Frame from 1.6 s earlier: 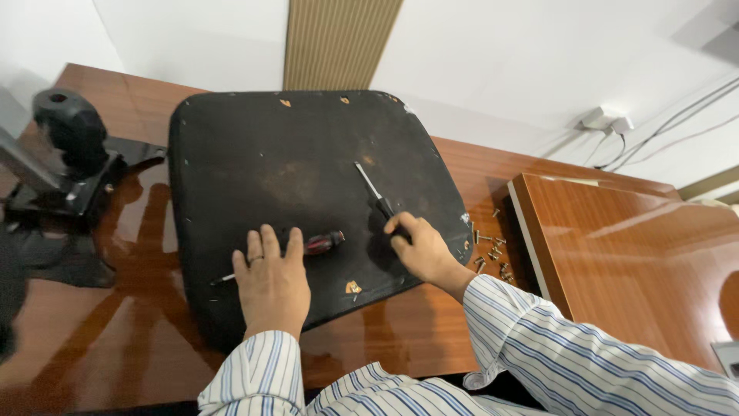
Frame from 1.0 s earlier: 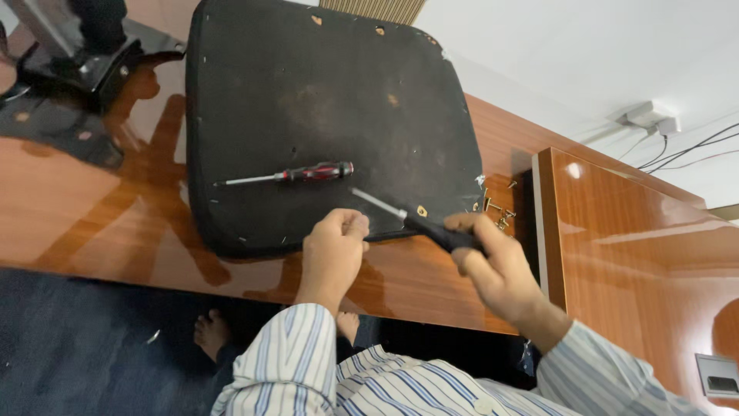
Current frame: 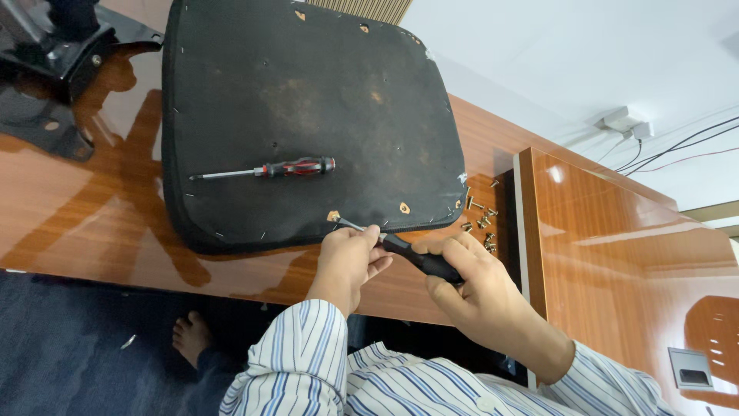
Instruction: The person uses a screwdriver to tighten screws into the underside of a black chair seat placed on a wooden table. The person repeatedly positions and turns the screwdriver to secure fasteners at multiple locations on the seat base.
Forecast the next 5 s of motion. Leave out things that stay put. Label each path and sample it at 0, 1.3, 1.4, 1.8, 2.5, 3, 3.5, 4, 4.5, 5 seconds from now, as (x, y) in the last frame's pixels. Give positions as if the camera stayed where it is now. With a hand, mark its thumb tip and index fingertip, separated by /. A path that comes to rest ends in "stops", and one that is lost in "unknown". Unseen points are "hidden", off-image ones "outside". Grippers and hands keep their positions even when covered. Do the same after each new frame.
black-handled screwdriver: (396, 244) (388, 206) (389, 207) (389, 206) (387, 207) (386, 207) (380, 209) (400, 205) (397, 208) (395, 208)
left hand: (374, 226)/(384, 237) (373, 214)/(381, 196) (381, 215)/(390, 200) (380, 213)/(384, 204) (386, 216)/(383, 216) (379, 219)/(380, 222) (368, 223)/(370, 226) (380, 249)/(354, 198) (387, 249)/(363, 196) (377, 247)/(363, 199)
right hand: (435, 279)/(423, 250) (415, 214)/(418, 189) (409, 217)/(408, 189) (406, 200)/(421, 184) (407, 217)/(407, 207) (402, 197)/(415, 176) (394, 206)/(394, 186) (428, 210)/(437, 185) (425, 215)/(437, 195) (417, 216)/(431, 197)

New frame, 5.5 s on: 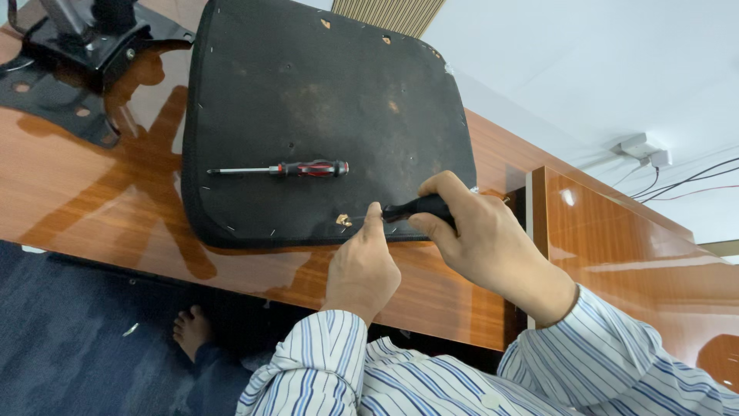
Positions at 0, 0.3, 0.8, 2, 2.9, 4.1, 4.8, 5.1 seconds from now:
black-handled screwdriver: (395, 214) (390, 209) (391, 211) (415, 195) (397, 172) stops
red and black screwdriver: (279, 170) (279, 170) (279, 170) (290, 212) (393, 202) (409, 204) (406, 206) (402, 203)
left hand: (376, 249)/(368, 207) (377, 229)/(371, 205) (375, 219)/(369, 219) (321, 212)/(316, 206) (366, 219)/(360, 196) (384, 245)/(379, 217) stops
right hand: (419, 222)/(428, 199) (412, 211)/(417, 195) (401, 215)/(405, 173) (435, 232)/(443, 224) (430, 208)/(431, 192) (440, 225)/(444, 205) (442, 221)/(441, 199) (438, 221)/(436, 201)

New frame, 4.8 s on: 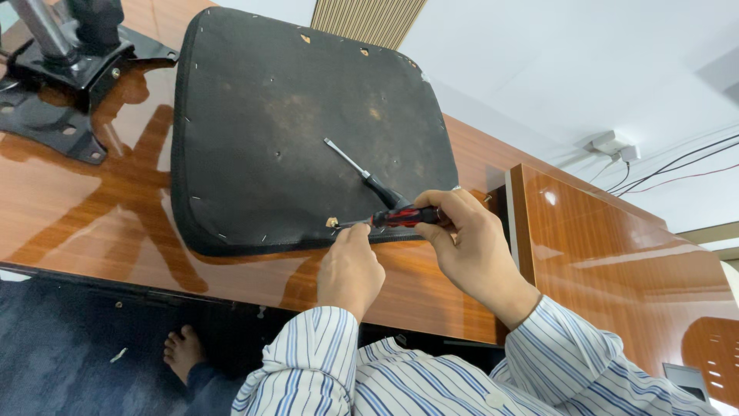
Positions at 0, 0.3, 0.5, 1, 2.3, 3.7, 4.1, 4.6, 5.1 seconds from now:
red and black screwdriver: (381, 218) (377, 216) (376, 211) (371, 213) (387, 218) (397, 213) (384, 206) (381, 200) (387, 205)
left hand: (365, 252)/(362, 227) (367, 253)/(361, 226) (361, 250)/(359, 224) (355, 219)/(351, 214) (379, 218)/(379, 202) (386, 222)/(389, 212) (386, 206)/(379, 202) (385, 202)/(377, 196) (384, 209)/(379, 202)
right hand: (423, 226)/(420, 204) (419, 226)/(415, 206) (404, 219)/(394, 192) (383, 207)/(392, 187) (383, 193)/(376, 190) (389, 222)/(382, 214) (386, 205)/(374, 191) (391, 195)/(390, 182) (401, 198)/(406, 191)

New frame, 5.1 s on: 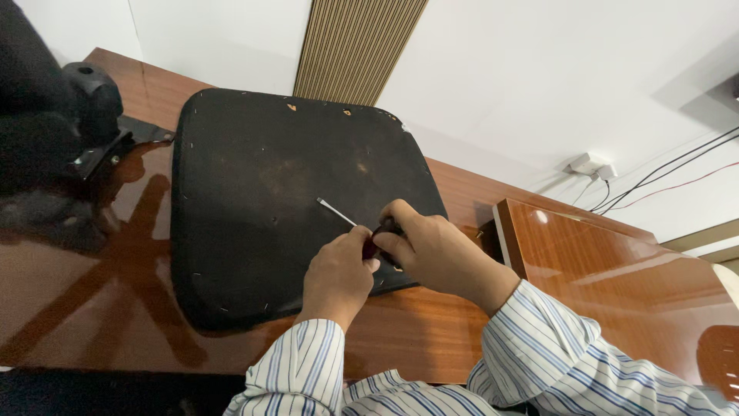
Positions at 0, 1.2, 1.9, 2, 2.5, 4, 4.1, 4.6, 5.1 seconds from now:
left hand: (376, 254)/(371, 249) (372, 258)/(367, 251) (369, 261)/(359, 262) (371, 261)/(361, 257) (373, 260)/(368, 250) (370, 264)/(362, 254) (369, 262)/(361, 251) (374, 265)/(369, 251) (382, 271)/(376, 265)
right hand: (389, 242)/(393, 236) (376, 249)/(363, 232) (382, 247)/(377, 225) (383, 245)/(376, 226) (389, 243)/(377, 229) (382, 248)/(371, 227) (381, 242)/(378, 222) (388, 227)/(391, 217) (381, 246)/(385, 225)

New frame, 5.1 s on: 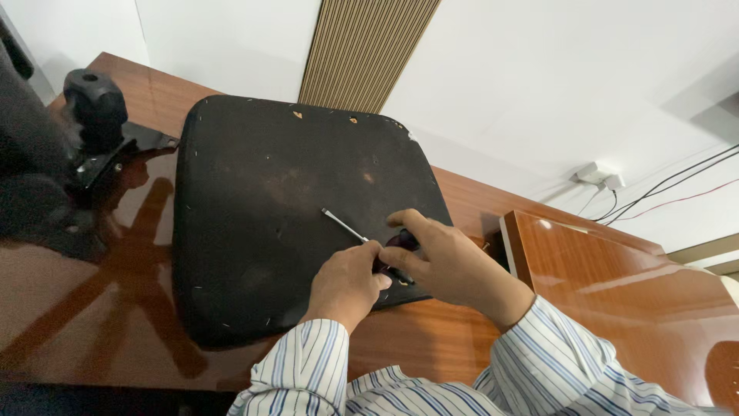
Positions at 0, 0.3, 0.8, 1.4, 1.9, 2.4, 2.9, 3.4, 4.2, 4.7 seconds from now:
red and black screwdriver: (381, 262) (382, 264) (368, 263) (372, 254) (370, 258) (365, 260) (364, 253) (371, 254) stops
left hand: (388, 277)/(382, 270) (385, 278)/(385, 257) (379, 277)/(382, 263) (380, 262)/(380, 252) (380, 267)/(379, 263) (380, 270)/(373, 272) (372, 261)/(369, 250) (374, 262)/(372, 257) (374, 257)/(369, 252) (376, 258)/(372, 245)
right hand: (388, 252)/(393, 231) (392, 267)/(378, 260) (385, 265)/(374, 260) (380, 251)/(376, 237) (374, 260)/(368, 251) (377, 268)/(372, 269) (376, 257)/(371, 257) (387, 254)/(374, 256) (384, 248)/(398, 245) (390, 245)/(384, 228)

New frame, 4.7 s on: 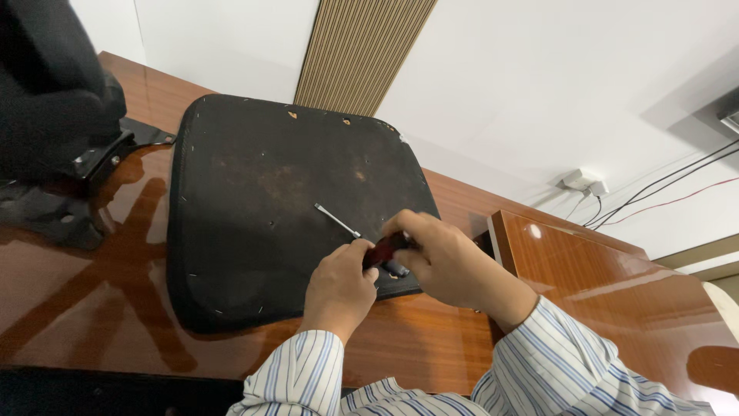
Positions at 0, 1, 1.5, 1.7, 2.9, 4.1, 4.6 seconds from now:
left hand: (376, 266)/(372, 253) (379, 272)/(373, 258) (381, 275)/(377, 263) (383, 278)/(378, 267) (377, 261)/(372, 255) (383, 270)/(383, 263) (377, 266)/(377, 257)
right hand: (391, 254)/(385, 237) (392, 250)/(394, 223) (400, 244)/(406, 233) (404, 250)/(405, 240) (393, 248)/(396, 230) (386, 258)/(388, 237) (394, 249)/(396, 228)

